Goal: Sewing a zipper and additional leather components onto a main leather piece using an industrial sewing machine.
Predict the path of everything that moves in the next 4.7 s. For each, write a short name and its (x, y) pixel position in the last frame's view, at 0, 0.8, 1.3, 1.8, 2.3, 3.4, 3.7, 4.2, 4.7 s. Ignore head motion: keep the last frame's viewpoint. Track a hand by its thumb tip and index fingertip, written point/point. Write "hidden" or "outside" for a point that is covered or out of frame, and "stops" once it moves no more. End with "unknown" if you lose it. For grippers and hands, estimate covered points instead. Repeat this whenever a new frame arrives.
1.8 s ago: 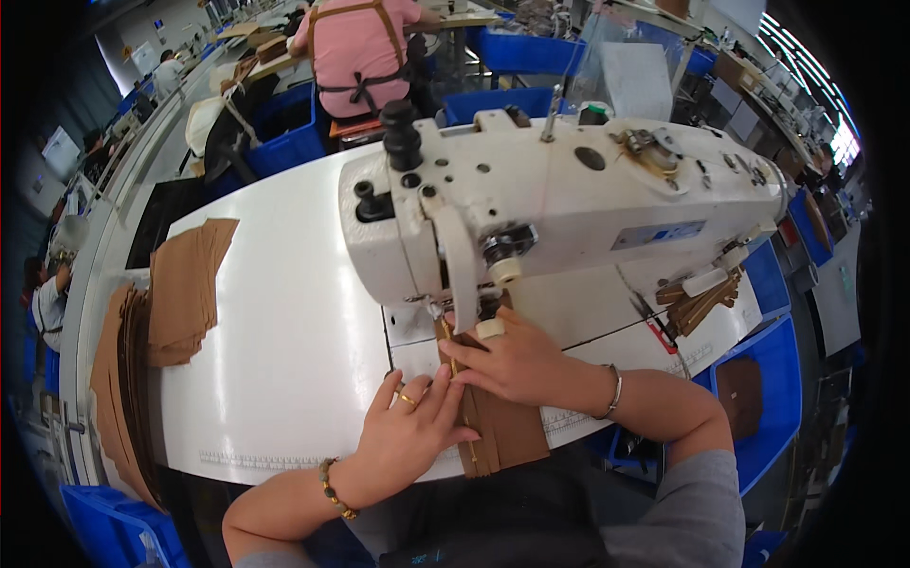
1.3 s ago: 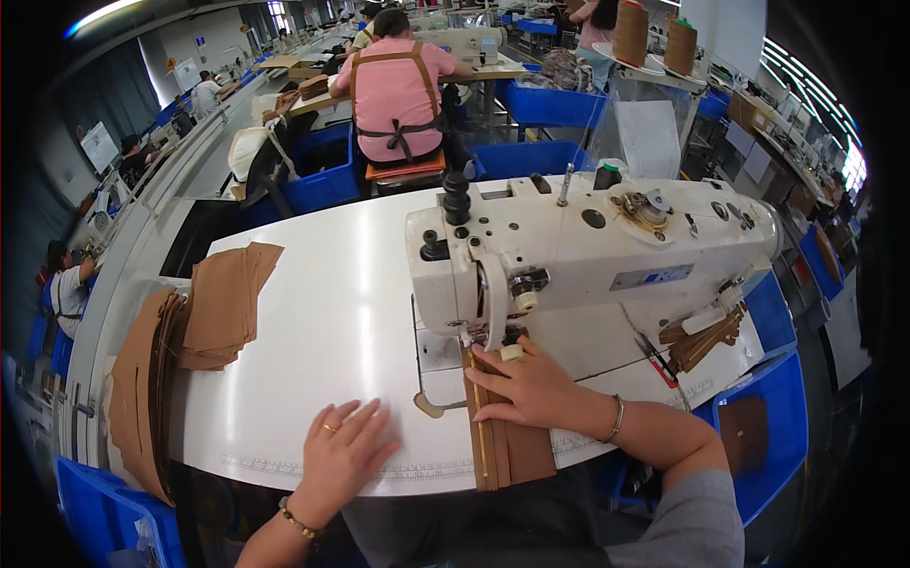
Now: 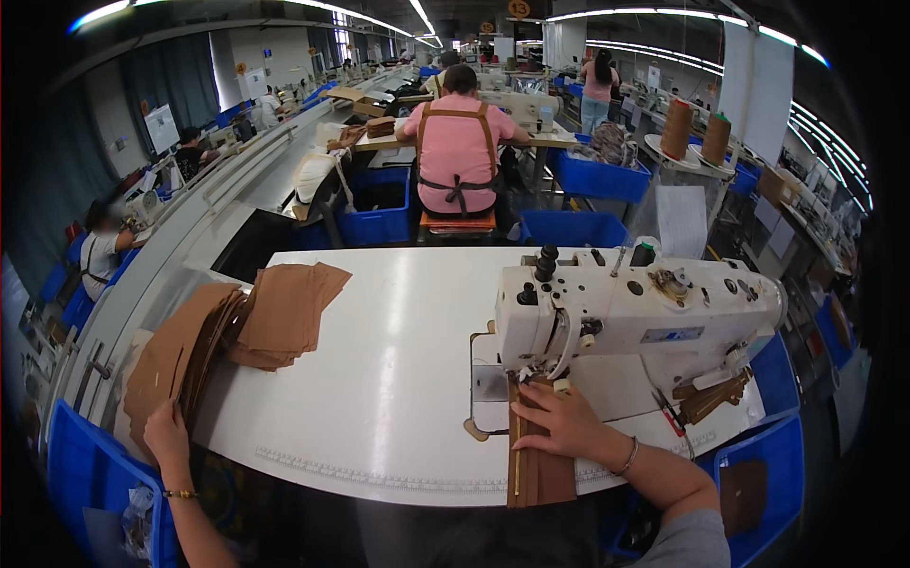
gold zipper with brown fabric backing: (532, 440) (536, 444) (530, 445) (529, 458) (527, 472) (519, 440) stops
large brown leather panel with slot: (173, 355) (162, 361) (378, 446) (518, 481) (507, 491) (492, 440) (497, 430) stops
left hand: (171, 406)/(165, 399) (156, 389)/(150, 357) (359, 500)/(384, 442) (541, 490)/(544, 460) (508, 446)/(507, 401) (489, 382)/(488, 363) (497, 419)/(498, 384) (496, 431)/(507, 395) (494, 432)/(507, 399)
right hand: (512, 451)/(517, 407) (516, 448)/(517, 408) (510, 448)/(513, 405) (523, 433)/(510, 404) (526, 437)/(515, 404) (527, 446)/(516, 412) stops

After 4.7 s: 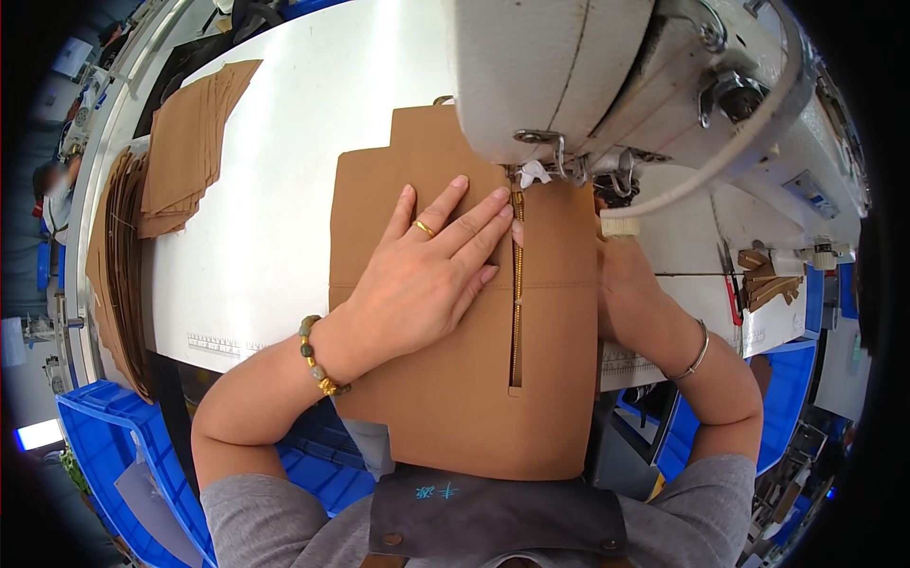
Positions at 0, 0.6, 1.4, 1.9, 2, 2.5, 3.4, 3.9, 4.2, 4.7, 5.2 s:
left hand: (482, 268)/(503, 213) (477, 255)/(506, 210) (491, 257)/(509, 212) (492, 272)/(502, 205) (494, 274)/(502, 207) (500, 281)/(503, 209) (502, 282)/(506, 206) (502, 276)/(504, 202) (502, 279)/(503, 204) (501, 290)/(498, 208) (502, 314)/(503, 215)
right hand: (544, 287)/(517, 229) (546, 286)/(522, 230) (524, 282)/(527, 217) (521, 283)/(533, 227) (522, 283)/(534, 228) (522, 286)/(524, 213) (523, 287)/(525, 214) (565, 230)/(573, 187) (644, 155)/(628, 145) (530, 278)/(542, 222) (522, 297)/(535, 234)

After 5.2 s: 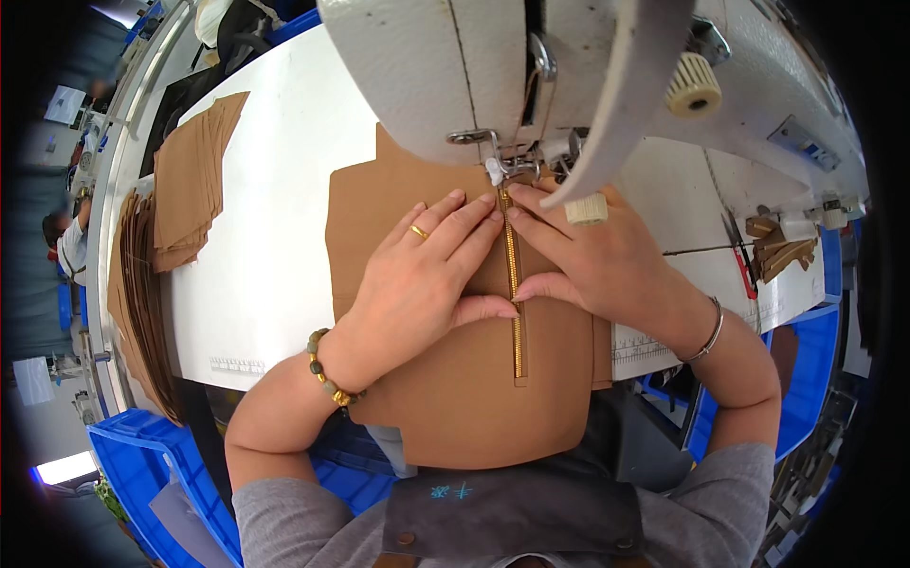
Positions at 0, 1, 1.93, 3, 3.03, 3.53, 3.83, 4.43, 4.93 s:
gold zipper with brown fabric backing: (515, 284) (515, 257) (522, 265) (517, 262) stops
large brown leather panel with slot: (465, 287) (464, 268) stops
left hand: (504, 312)/(493, 214) (508, 284)/(492, 192) (454, 376)/(481, 330) (450, 366)/(475, 327) (451, 366)/(475, 327) (487, 402)/(523, 360) (479, 406)/(522, 360) (490, 414)/(522, 361) (500, 399)/(511, 357)
right hand: (523, 293)/(528, 228) (525, 271)/(516, 190) (613, 334)/(626, 332) (551, 377)/(542, 359) (551, 377)/(542, 359) (564, 400)/(547, 369) (573, 397)/(546, 369) (569, 403)/(549, 377) (550, 379)/(540, 358)

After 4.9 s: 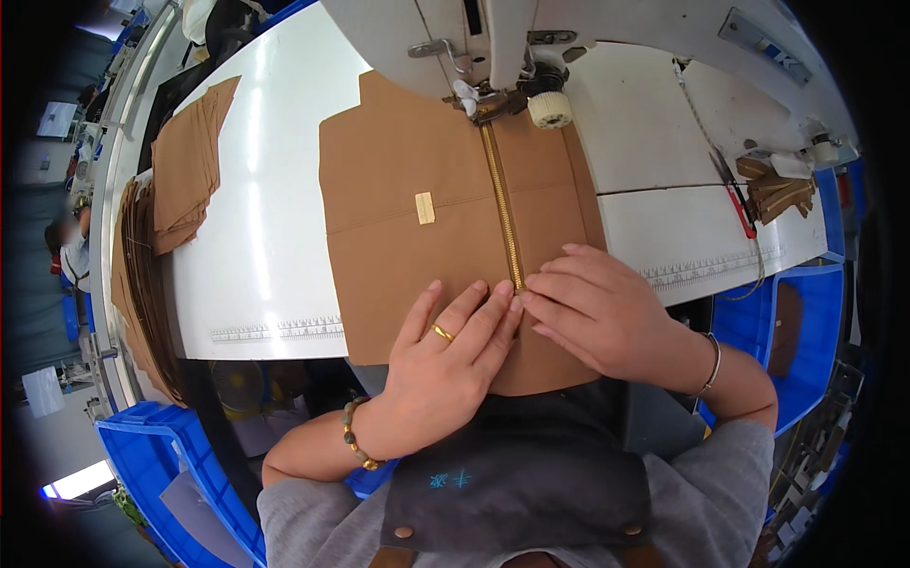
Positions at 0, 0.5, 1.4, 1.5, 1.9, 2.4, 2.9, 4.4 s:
gold zipper with brown fabric backing: (502, 199) (500, 194) (488, 143) (486, 136) (486, 133) hidden hidden hidden
large brown leather panel with slot: (455, 207) (453, 207) (442, 146) (441, 140) (441, 133) (412, 116) (402, 115) (398, 117)
left hand: (500, 349)/(507, 301) (504, 318)/(497, 208) (494, 243)/(471, 157) (496, 250)/(476, 170) (498, 268)/(488, 200) (487, 203)/(473, 143) (502, 223)/(478, 162) (493, 205)/(476, 138)
right hand: (548, 322)/(536, 299) (545, 321)/(530, 256) (521, 253)/(506, 184) (526, 262)/(512, 203) (530, 266)/(514, 207) (516, 219)/(509, 169) (507, 186)/(501, 150) (516, 192)/(516, 151)

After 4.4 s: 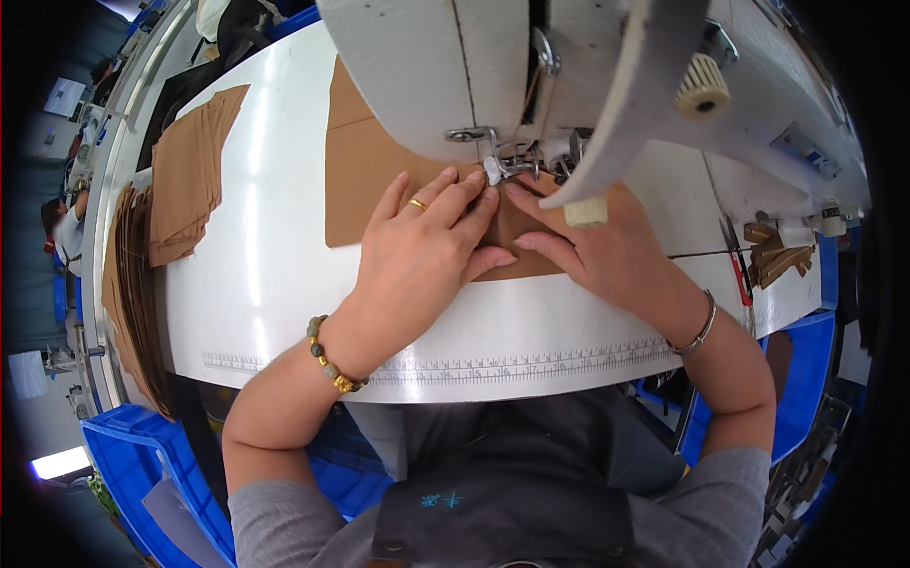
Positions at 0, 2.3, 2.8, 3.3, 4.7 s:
gold zipper with brown fabric backing: hidden (610, 172) (626, 184) (630, 204) (593, 213)
large brown leather panel with slot: (412, 159) (594, 175) (611, 184) (619, 196) (562, 185)
left hand: (501, 260)/(491, 190) (531, 221)/(552, 178) (540, 224)/(573, 186) (524, 247)/(561, 207) (457, 333)/(458, 299)

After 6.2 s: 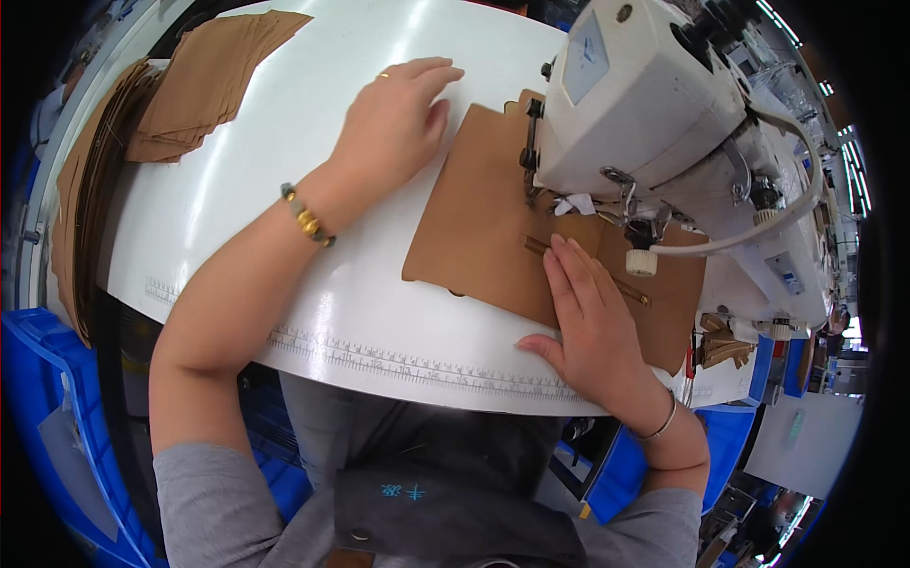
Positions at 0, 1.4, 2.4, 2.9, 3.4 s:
gold zipper with brown fabric backing: (594, 273) (592, 236) (600, 237) (613, 241) (616, 241)
large brown leather panel with slot: (576, 234) (576, 213) (589, 220) (611, 233) (612, 236)
left hand: (460, 122)/(468, 97) (509, 268)/(521, 222) (510, 270)/(524, 227) (488, 264)/(512, 224) (486, 271)/(502, 230)
right hand: (523, 339)/(554, 255) (839, 310)/(832, 301) (831, 312)/(825, 305) (653, 312)/(669, 285) (523, 277)/(541, 235)

